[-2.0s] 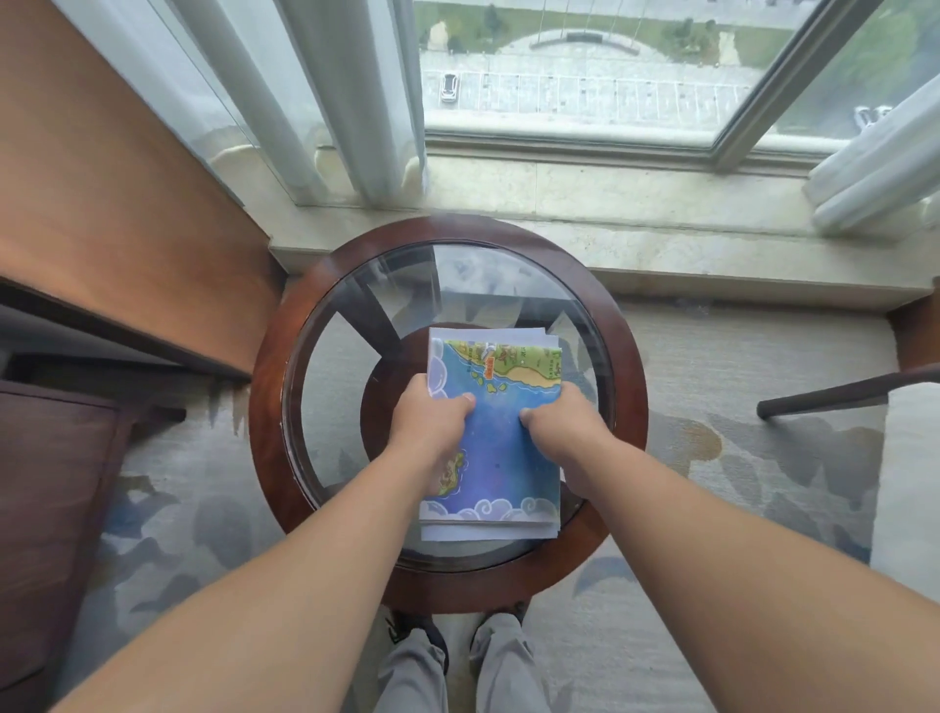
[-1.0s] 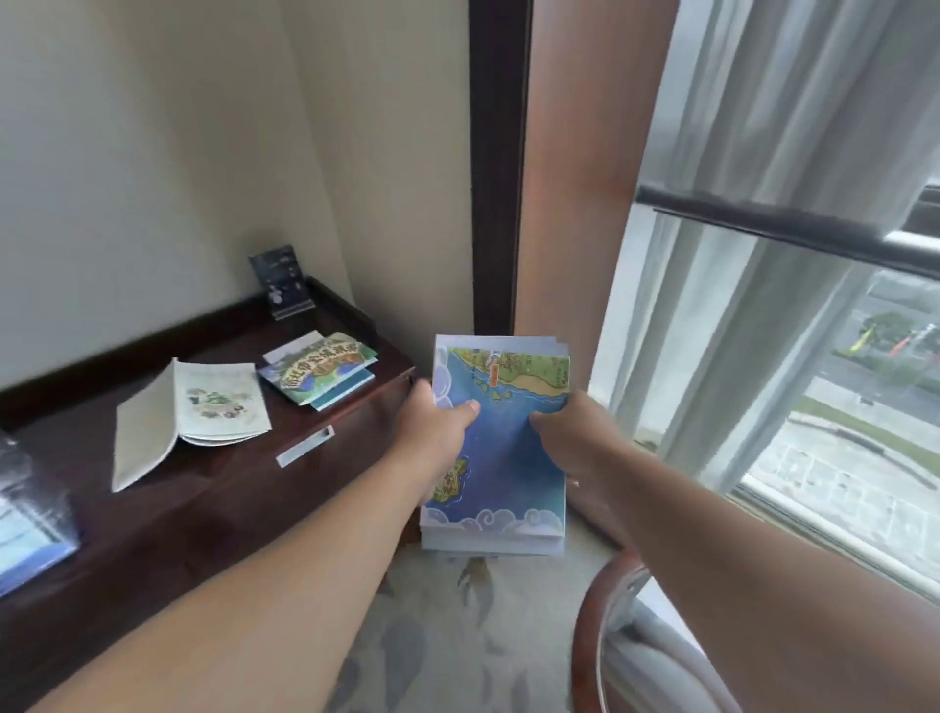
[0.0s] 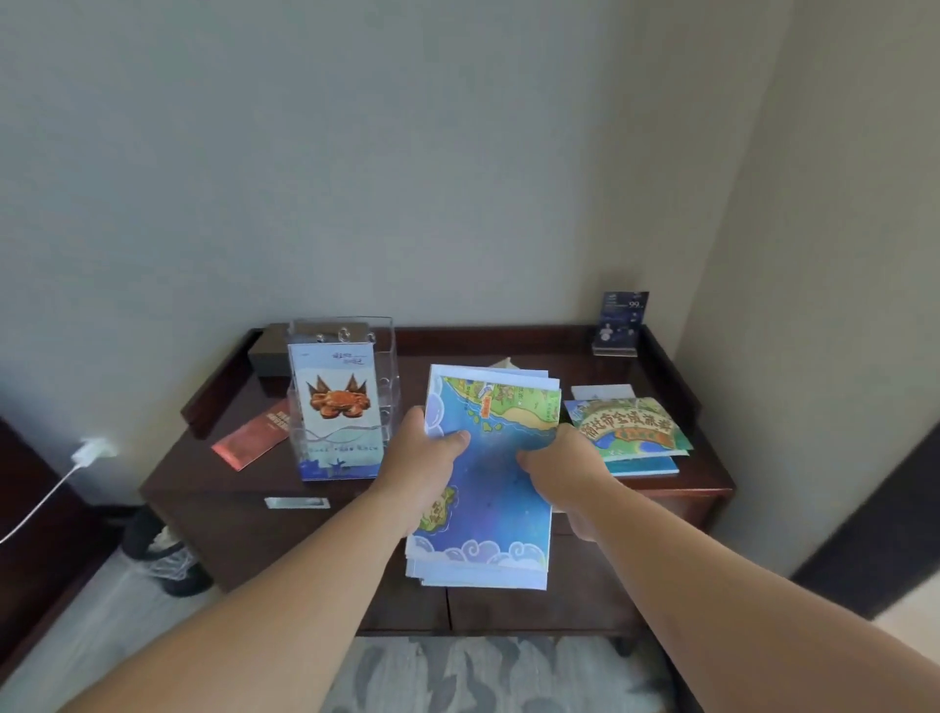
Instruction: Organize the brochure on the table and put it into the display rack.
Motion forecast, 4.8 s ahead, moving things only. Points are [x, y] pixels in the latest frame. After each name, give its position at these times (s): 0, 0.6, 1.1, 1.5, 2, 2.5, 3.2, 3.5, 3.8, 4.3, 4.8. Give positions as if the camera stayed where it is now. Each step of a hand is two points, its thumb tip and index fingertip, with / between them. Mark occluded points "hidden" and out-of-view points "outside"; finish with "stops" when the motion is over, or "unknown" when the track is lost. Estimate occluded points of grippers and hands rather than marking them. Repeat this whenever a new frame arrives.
blue illustrated folded map: [486, 470] [463, 412] [559, 402] [617, 393] [629, 415] stops
cream food guide booklet: [504, 363] [504, 363] [504, 363] [504, 363] [504, 363] [504, 363] [504, 363] [504, 363] [505, 396] [508, 388] [502, 410]
left hand: [462, 429]/[449, 423] [449, 380]/[441, 377] [545, 372]/[536, 373] [604, 367]/[591, 368] [600, 396]/[594, 390] [593, 399]/[588, 401] [544, 367]/[534, 356] [506, 386]/[496, 381] [503, 391]/[496, 384] [486, 378]/[489, 375] [476, 409]/[470, 395]
right hand: [525, 455]/[528, 450] [499, 403]/[506, 402] [589, 400]/[592, 400] [645, 386]/[657, 383] [659, 413]/[672, 408] [647, 415]/[658, 409] [568, 371]/[570, 361] [540, 387]/[540, 375] [536, 389]/[536, 376] [535, 388]/[537, 376] [518, 430]/[521, 402]

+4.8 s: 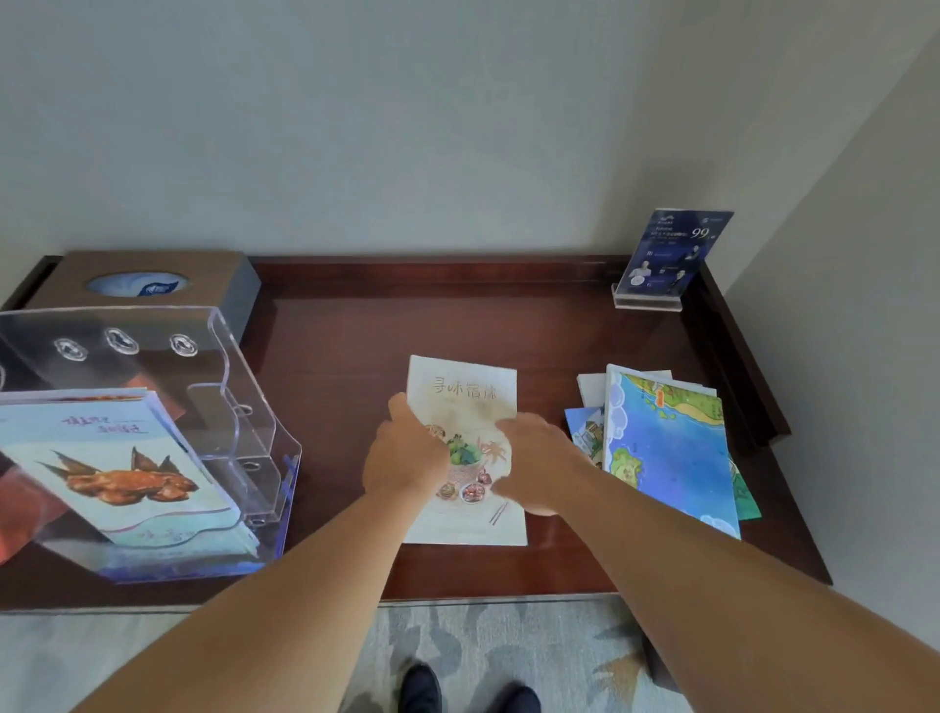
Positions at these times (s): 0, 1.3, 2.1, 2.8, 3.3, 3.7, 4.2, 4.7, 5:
blue illustrated folded map: [667, 447] [667, 447] [703, 466] [672, 465] [675, 463] [678, 463] [662, 457] stops
cream food guide booklet: [464, 450] [465, 445] [479, 451] [479, 451] [479, 451] [479, 451] [479, 451] [473, 466] [477, 420]
left hand: [419, 441]/[412, 408] [508, 456]/[506, 420] [634, 458]/[623, 431] [619, 452]/[607, 453] unknown
right hand: [489, 481]/[497, 417] [536, 444]/[538, 409] [714, 475]/[752, 454] [670, 473]/[714, 470] [673, 470]/[718, 466] [676, 471]/[724, 463] [665, 433]/[691, 400] [488, 452]/[512, 447] [501, 401]/[511, 410]

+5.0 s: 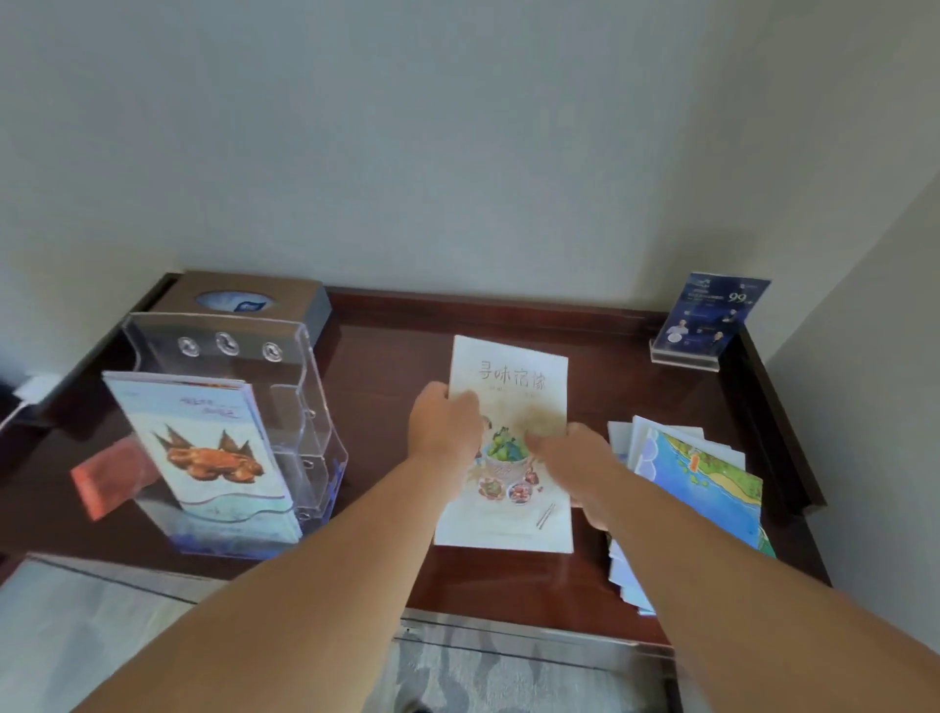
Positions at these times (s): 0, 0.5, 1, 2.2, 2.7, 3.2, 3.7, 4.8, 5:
blue illustrated folded map: [696, 492] [696, 492] [696, 492] [696, 492] [696, 492] [696, 492] [696, 492] [678, 518] [671, 517]
cream food guide booklet: [505, 444] [274, 200] outside [156, 320] [170, 329] [369, 426] stops
left hand: [460, 402]/[463, 407] [235, 159]/[235, 152] [23, 159]/[13, 134] [134, 271]/[134, 266] [123, 268]/[138, 275] [215, 217]/[220, 169] [612, 469]/[609, 455] [640, 510]/[609, 497] [627, 508]/[612, 512]
right hand: [530, 432]/[539, 442] [387, 222]/[389, 222] [201, 198]/[192, 199] [277, 288]/[277, 270] [278, 294]/[297, 297] [310, 321]/[337, 265] [710, 516]/[719, 484] [717, 544]/[731, 540] [714, 547]/[731, 538]

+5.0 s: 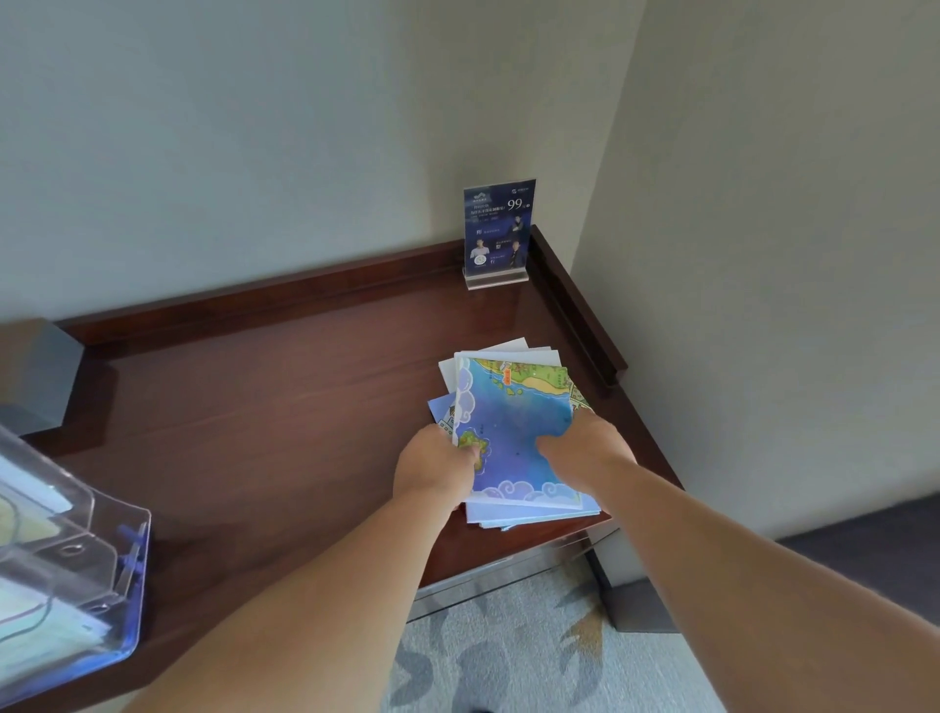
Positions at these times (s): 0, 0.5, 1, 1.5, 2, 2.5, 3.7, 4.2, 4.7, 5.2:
blue illustrated folded map: [514, 431] [484, 424] [314, 451] [324, 459] stops
pale blue landscape booklet: hidden [555, 420] [519, 436] [515, 437] [456, 347] outside outside outside outside outside
left hand: [472, 440]/[460, 449] [435, 432]/[427, 438] [372, 443]/[361, 425] [465, 435]/[457, 440] [382, 368]/[381, 353] outside outside outside outside [299, 430]/[317, 392]
right hand: [551, 442]/[567, 428] [541, 430]/[560, 432] [536, 424]/[553, 431] [533, 429]/[549, 434] [521, 339]/[502, 347] [38, 185]/outside outside outside outside [450, 446]/[453, 427]

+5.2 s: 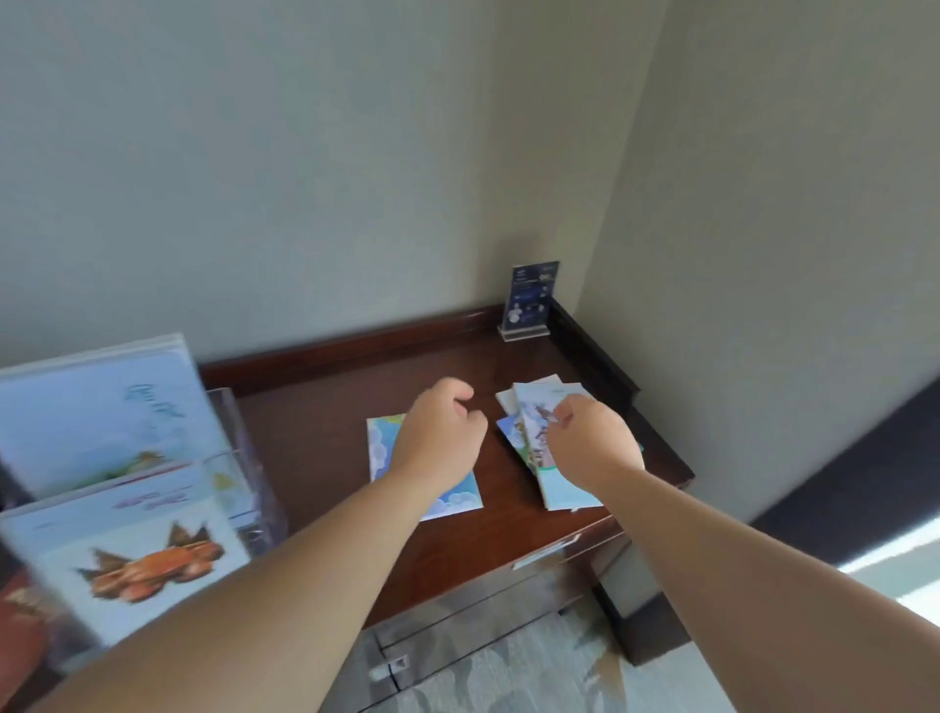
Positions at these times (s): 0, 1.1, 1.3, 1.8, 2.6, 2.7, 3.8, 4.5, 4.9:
brochure bundle with horse statue cover: [555, 445] [566, 436] [562, 415] [476, 416] [309, 304] [235, 288] [111, 375] [165, 421] [176, 429]
left hand: [470, 412]/[471, 391] [533, 448]/[542, 445] [532, 436]/[540, 433] [437, 433]/[449, 408] [218, 334]/[237, 309] [123, 310]/[147, 287] outside [28, 490]/[36, 518] [33, 466]/[63, 458]
right hand: [561, 424]/[554, 417] [590, 446]/[595, 451] [593, 419]/[585, 422] [512, 417]/[508, 410] [381, 295]/[370, 288] [319, 277]/[302, 266] [176, 360]/[167, 362] [224, 427]/[203, 439] [212, 431]/[195, 424]

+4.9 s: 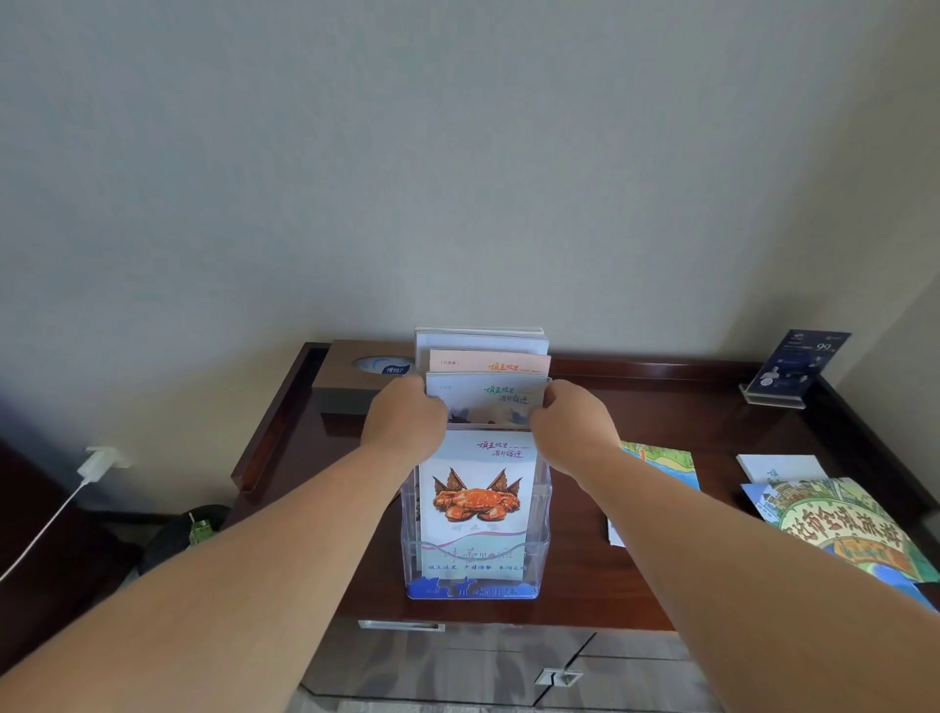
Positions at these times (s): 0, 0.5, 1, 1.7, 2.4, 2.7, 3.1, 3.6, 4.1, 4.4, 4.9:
blue illustrated folded map: [661, 473] [661, 473] [661, 473] [661, 473] [661, 473] [661, 473] [661, 473] [661, 473] [661, 473] [654, 515] [646, 519]
brochure bundle with horse statue cover: [486, 397] [476, 396] [479, 396] [483, 395] [435, 392] stops
green cartoon tourism map: [837, 529] [837, 529] [837, 529] [837, 529] [837, 529] [837, 529] [849, 536] [827, 521] [698, 434] [653, 439] [645, 443]
left hand: [427, 396]/[436, 396] [416, 383]/[418, 378] [422, 385]/[423, 386] [414, 363]/[413, 349] [739, 437]/[751, 433] [811, 486]/[812, 485] [782, 526]/[771, 522] [782, 525]/[777, 518] [644, 446]/[649, 435] [597, 454]/[603, 442] [589, 462]/[596, 448]
right hand: [537, 409]/[527, 399] [540, 402]/[529, 399] [543, 401]/[537, 399] [544, 401]/[545, 398] [836, 472]/[817, 463] [939, 523]/[923, 524] [896, 546]/[887, 534] [874, 562]/[881, 541] [756, 513]/[758, 512] [659, 514]/[700, 510] [675, 529]/[700, 517]

